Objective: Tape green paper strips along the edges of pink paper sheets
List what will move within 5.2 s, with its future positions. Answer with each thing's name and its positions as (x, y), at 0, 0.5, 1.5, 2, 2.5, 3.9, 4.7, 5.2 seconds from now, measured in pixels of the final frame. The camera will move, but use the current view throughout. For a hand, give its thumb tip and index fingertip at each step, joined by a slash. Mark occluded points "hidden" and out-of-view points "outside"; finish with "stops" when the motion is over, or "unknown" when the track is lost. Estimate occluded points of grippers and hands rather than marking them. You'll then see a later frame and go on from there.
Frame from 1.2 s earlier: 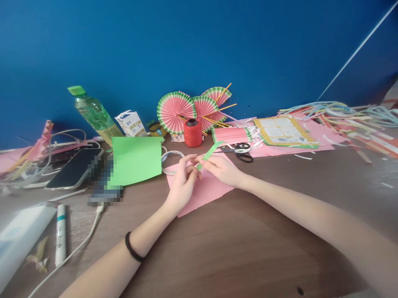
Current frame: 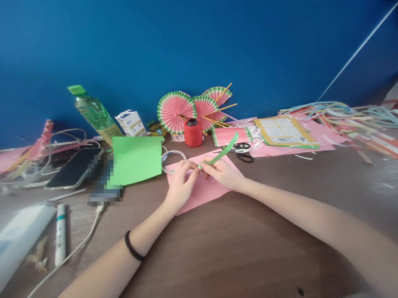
green paper strip: (224, 151) (213, 157) (218, 159) (219, 160) (221, 162) (224, 142) (210, 153) (246, 121)
pink paper sheet: (204, 189) (204, 189) (204, 189) (204, 189) (204, 189) (204, 189) (204, 189) (206, 178)
left hand: (198, 169)/(199, 177) (195, 171)/(196, 177) (196, 172)/(198, 177) (197, 172)/(198, 177) (197, 174)/(200, 177) (188, 166)/(192, 172) (192, 165)/(194, 171) (199, 178)/(202, 175)
right hand: (202, 165)/(206, 173) (200, 170)/(205, 178) (201, 170)/(205, 178) (202, 171)/(204, 178) (202, 174)/(200, 178) (216, 147)/(215, 157) (207, 157)/(204, 166) (243, 132)/(247, 137)

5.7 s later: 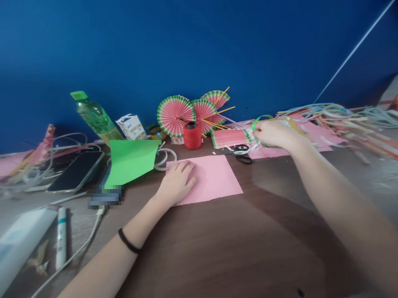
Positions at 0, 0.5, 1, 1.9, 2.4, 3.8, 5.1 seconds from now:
green paper strip: (258, 121) (241, 130) (221, 140) (202, 183) (206, 178) stops
left hand: (195, 178)/(194, 167) (194, 177)/(189, 164) (184, 157)/(193, 163) (193, 192)/(192, 189) (188, 185)/(183, 192) (176, 189)/(177, 187) (175, 185)/(176, 183)
right hand: (256, 134)/(256, 138) (243, 137)/(250, 141) (227, 152)/(229, 151) (220, 180)/(215, 179) (226, 178)/(213, 176) (229, 179)/(220, 176) (228, 176)/(218, 175)

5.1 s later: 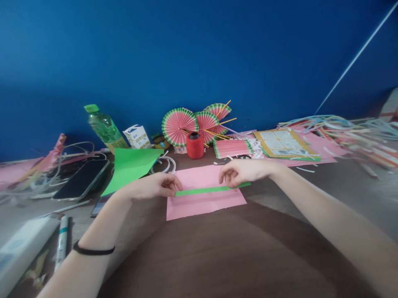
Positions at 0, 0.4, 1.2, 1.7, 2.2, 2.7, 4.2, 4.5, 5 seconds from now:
green paper strip: (208, 190) (208, 190) (208, 188) (208, 190) (209, 189) (208, 190) (208, 206) stops
left hand: (178, 195)/(180, 192) (178, 196)/(179, 190) (175, 194)/(179, 194) (177, 195)/(178, 195) (180, 194)/(179, 195) (176, 189)/(179, 190) (175, 210)/(172, 210) (174, 211)/(173, 213) (174, 212)/(173, 214)
right hand: (232, 187)/(222, 186) (232, 186)/(222, 185) (231, 187)/(222, 185) (230, 190)/(225, 188) (229, 188)/(229, 188) (227, 193)/(227, 191) (229, 204)/(230, 202) (230, 205)/(231, 204) (231, 206)/(232, 205)

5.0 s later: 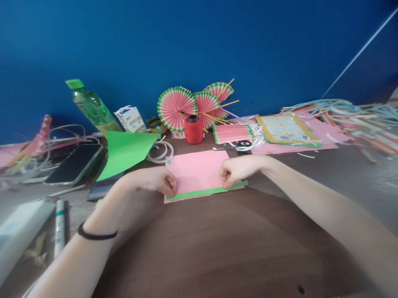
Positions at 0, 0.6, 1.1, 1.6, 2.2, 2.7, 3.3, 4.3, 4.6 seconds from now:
left hand: (170, 196)/(169, 198) (168, 197)/(165, 201) (167, 198)/(165, 200) (168, 199)/(165, 200) (169, 200)/(166, 201) (168, 199)/(165, 200) (168, 200)/(165, 199) (173, 200)/(169, 202) (177, 198)/(175, 205)

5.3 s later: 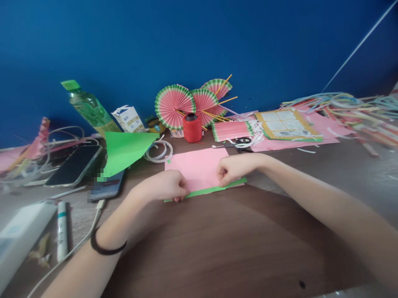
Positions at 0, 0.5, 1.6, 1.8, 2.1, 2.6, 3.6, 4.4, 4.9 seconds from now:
green paper strip: (206, 191) (207, 191) (217, 189) (216, 190) (216, 189) (217, 189) (229, 186) (230, 185) (203, 191)
left hand: (186, 195)/(181, 202) (195, 193)/(186, 199) (213, 187)/(213, 172) (213, 187)/(213, 172) (212, 186)/(213, 172) (212, 187)/(213, 173) (216, 193)/(227, 188) (214, 191)/(228, 188) (223, 207)/(231, 183)
right hand: (223, 187)/(227, 186) (224, 188)/(227, 186) (225, 186)/(233, 182) (228, 185)/(235, 181) (228, 185)/(235, 182) (228, 185)/(236, 181) (238, 183)/(242, 180) (239, 184)/(243, 174) (220, 165)/(226, 167)

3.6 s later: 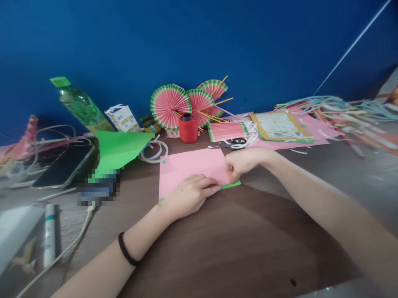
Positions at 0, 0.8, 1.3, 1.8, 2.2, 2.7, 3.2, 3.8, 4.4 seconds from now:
green paper strip: (224, 187) (225, 186) (199, 192) stops
pink paper sheet: (195, 169) (195, 169) (195, 169) (182, 168) (183, 167) (200, 172) stops
green paper sheet: (119, 150) (119, 150) (119, 150) (119, 150) (119, 150) (119, 150) (115, 150) (145, 146) (145, 146)
left hand: (211, 194)/(222, 189) (209, 192)/(223, 189) (218, 207)/(226, 184) (217, 207)/(223, 183) (216, 201)/(221, 182) (198, 182)/(214, 178) (154, 161)/(152, 160) (174, 166)/(175, 151) (177, 169)/(177, 159)
right hand: (233, 184)/(237, 181) (234, 185)/(238, 175) (215, 166)/(221, 167) (199, 164)/(191, 162) (200, 162)/(192, 161) (202, 161)/(192, 158) (203, 161)/(194, 157) (203, 161)/(195, 157) (236, 148)/(236, 147)

